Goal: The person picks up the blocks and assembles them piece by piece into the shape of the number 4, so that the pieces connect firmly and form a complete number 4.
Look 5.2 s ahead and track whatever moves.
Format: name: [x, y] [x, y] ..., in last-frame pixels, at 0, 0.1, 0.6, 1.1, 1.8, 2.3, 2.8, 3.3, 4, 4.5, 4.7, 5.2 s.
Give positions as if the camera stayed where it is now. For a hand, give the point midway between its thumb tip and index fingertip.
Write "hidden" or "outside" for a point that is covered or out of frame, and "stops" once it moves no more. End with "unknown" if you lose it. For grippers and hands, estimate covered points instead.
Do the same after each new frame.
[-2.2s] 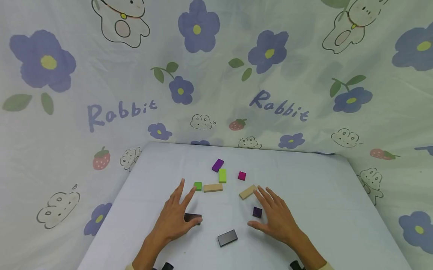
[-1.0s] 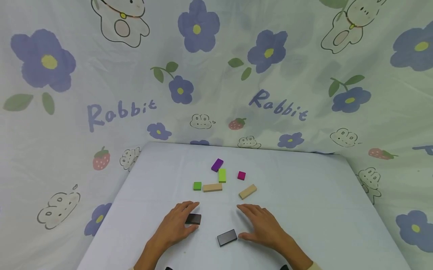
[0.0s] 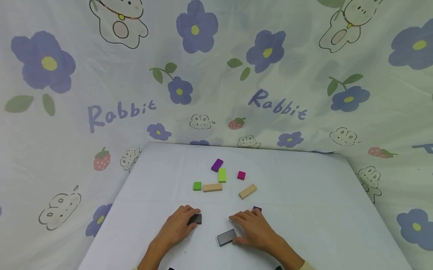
dark brown rectangular block: [195, 219] [196, 219] [198, 220] [199, 221] [204, 216] [210, 213] [219, 210] [220, 211] [223, 212] [230, 210] [231, 209] [234, 209]
dark brown rectangular block: [227, 238] [227, 238] [227, 237] [227, 237] [235, 231] [238, 233] [239, 232] [239, 232] [240, 234] [236, 235] [235, 234] [235, 230]
left hand: [190, 221] [191, 221] [195, 222] [196, 223] [202, 218] [210, 215] [218, 211] [218, 208] [216, 212] [222, 210] [224, 210] [227, 210]
right hand: [224, 232] [224, 234] [223, 237] [224, 238] [227, 235] [227, 236] [229, 236] [231, 234] [234, 238] [230, 239] [229, 238] [230, 235]

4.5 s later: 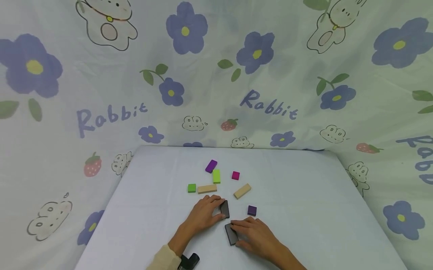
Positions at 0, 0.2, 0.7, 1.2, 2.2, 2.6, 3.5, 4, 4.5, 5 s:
right hand: [226, 238] [225, 237] [225, 234] [225, 234] [226, 233] [226, 234] [226, 234] [224, 236] [225, 236] [233, 220]

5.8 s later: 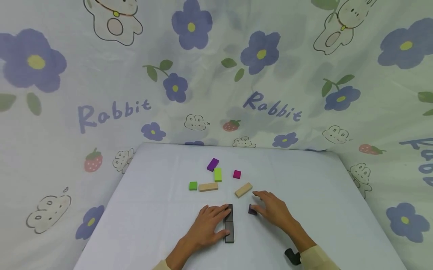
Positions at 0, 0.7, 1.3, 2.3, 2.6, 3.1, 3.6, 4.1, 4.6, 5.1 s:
dark purple square block: [252, 209] [252, 209] hidden [254, 212] [253, 212] [253, 211] [249, 204] [242, 199] [236, 198] [230, 197]
right hand: [246, 202] [240, 206] [236, 205] [245, 216] [246, 215] [246, 214] [243, 207] [236, 202] [228, 201] [224, 200]

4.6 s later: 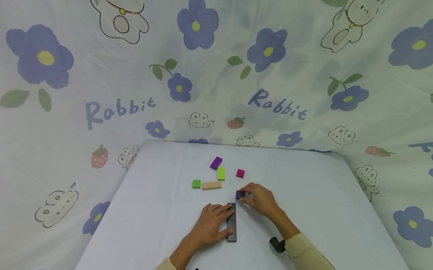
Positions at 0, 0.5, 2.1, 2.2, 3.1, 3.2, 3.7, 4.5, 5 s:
dark purple square block: [240, 195] [235, 195] [230, 200] stops
right hand: [233, 198] [228, 197] [224, 202] unknown

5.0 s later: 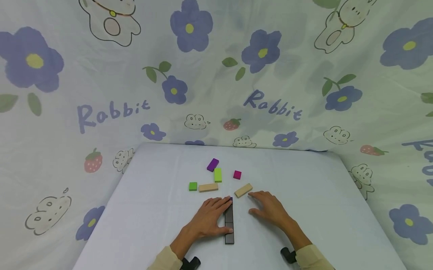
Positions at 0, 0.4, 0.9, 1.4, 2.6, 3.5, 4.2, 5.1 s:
natural wood rectangular block: [244, 190] [244, 190] [243, 190] [247, 197] [242, 200] stops
right hand: [243, 205] [241, 194] [238, 194] [242, 199] [236, 203] stops

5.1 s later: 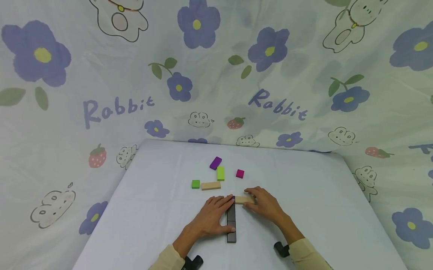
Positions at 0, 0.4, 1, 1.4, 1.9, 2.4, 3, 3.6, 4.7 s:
right hand: [238, 200] [238, 199] [237, 194] [233, 185] [225, 180] [217, 176] [213, 175] [211, 176] [220, 179]

